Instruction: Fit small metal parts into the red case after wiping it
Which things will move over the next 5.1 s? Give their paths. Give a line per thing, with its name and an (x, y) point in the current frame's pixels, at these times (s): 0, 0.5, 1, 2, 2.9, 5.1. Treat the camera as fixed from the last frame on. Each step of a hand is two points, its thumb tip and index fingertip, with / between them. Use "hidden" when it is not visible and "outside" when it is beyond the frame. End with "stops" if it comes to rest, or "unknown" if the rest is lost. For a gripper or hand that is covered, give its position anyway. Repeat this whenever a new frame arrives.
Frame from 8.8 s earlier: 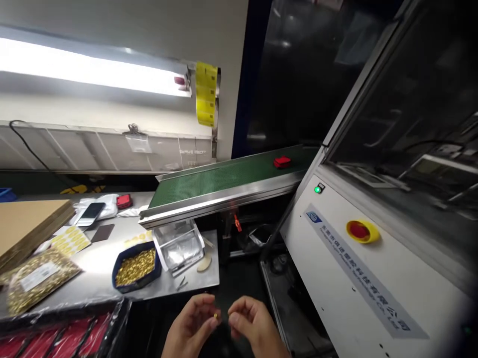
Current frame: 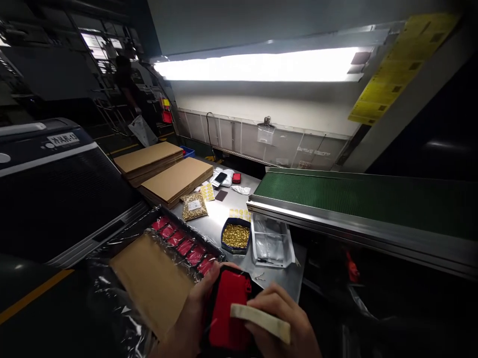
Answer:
red and black plastic case: (228, 311) (232, 305) (210, 295) (229, 294) (233, 290) (222, 310)
beige half-round sponge: (261, 320) (254, 302) (264, 278) hidden (279, 279) (279, 279)
left hand: (220, 261)/(236, 270) (222, 262)/(238, 274) (206, 258)/(226, 270) (211, 261)/(231, 263) (210, 276)/(211, 270) (233, 347)/(220, 282)
right hand: (257, 330)/(254, 315) (249, 314)/(247, 301) (252, 278)/(251, 277) unknown

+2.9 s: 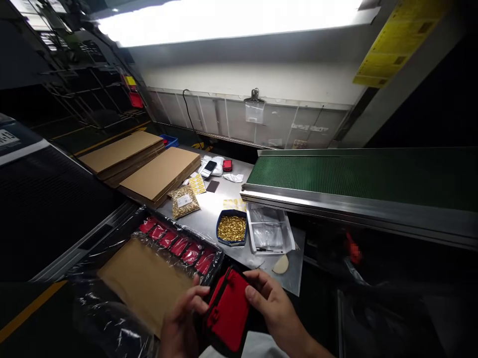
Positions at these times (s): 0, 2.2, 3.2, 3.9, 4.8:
red and black plastic case: (228, 310) (215, 340) (225, 343) outside outside
silver nail clipper: (259, 264) (264, 267) (260, 277) (236, 325) (238, 340)
left hand: (197, 300)/(200, 287) outside/(213, 299) outside/(229, 305) outside/(214, 317) outside/(217, 326)
right hand: (247, 291)/(241, 281) (269, 271)/(265, 263) (263, 280)/(261, 263) (244, 335)/(246, 308) (253, 349)/(243, 325)

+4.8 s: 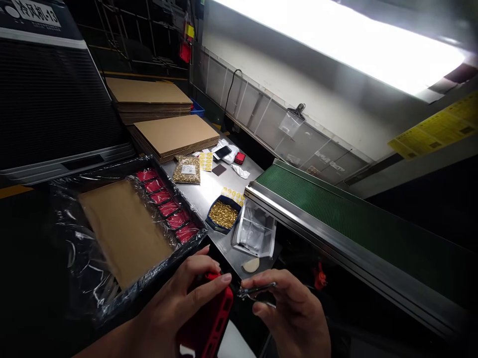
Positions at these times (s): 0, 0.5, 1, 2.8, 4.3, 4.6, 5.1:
red and black plastic case: (208, 318) (207, 327) (209, 333) (207, 311) hidden (178, 319) (181, 328)
silver nail clipper: (255, 292) (254, 301) (263, 298) (256, 323) (248, 288) (224, 271) (184, 297)
left hand: (211, 342)/(228, 279) (210, 346)/(230, 285) outside/(229, 287) (232, 356)/(226, 281) unknown
right hand: (255, 306)/(256, 285) (254, 318)/(250, 294) (265, 306)/(263, 287) (256, 336)/(265, 319) (247, 288)/(246, 289) (223, 278)/(222, 276) (190, 308)/(186, 299)

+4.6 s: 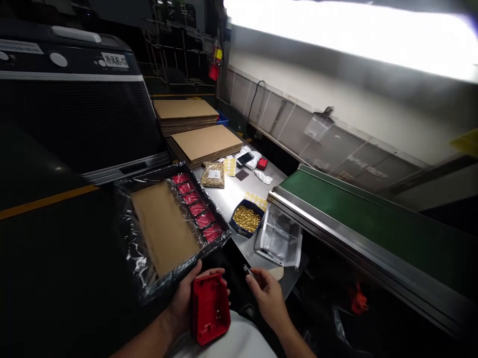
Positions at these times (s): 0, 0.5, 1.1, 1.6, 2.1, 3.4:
red and black plastic case: (211, 307) (215, 315) (223, 318) (224, 325) (225, 331) (251, 301)
silver nail clipper: (249, 271) (217, 286) (229, 282) (228, 285) (238, 286) (262, 264)
left hand: (206, 263)/(223, 270) (211, 257)/(228, 270) (223, 253)/(238, 272) (226, 257)/(236, 281) (225, 260)/(239, 287) (250, 306)/(254, 276)
right hand: (249, 278)/(248, 276) (223, 297)/(219, 288) (235, 292)/(233, 289) (237, 296)/(228, 282) (246, 295)/(238, 283) (268, 258)/(261, 274)

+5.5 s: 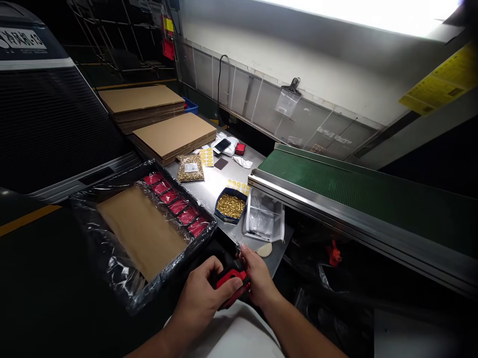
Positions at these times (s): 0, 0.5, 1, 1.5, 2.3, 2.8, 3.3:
red and black plastic case: (232, 283) (230, 278) (227, 279) (238, 292) (235, 285) (227, 283) (195, 264)
silver nail clipper: hidden (248, 237) (244, 242) (261, 245) (258, 260) (261, 254) (226, 213)
left hand: (238, 278)/(221, 284) (240, 284)/(228, 277) (234, 279)/(228, 271) (238, 313)/(238, 261) (242, 302)/(240, 258) (228, 297)/(230, 256) (197, 290)/(207, 243)

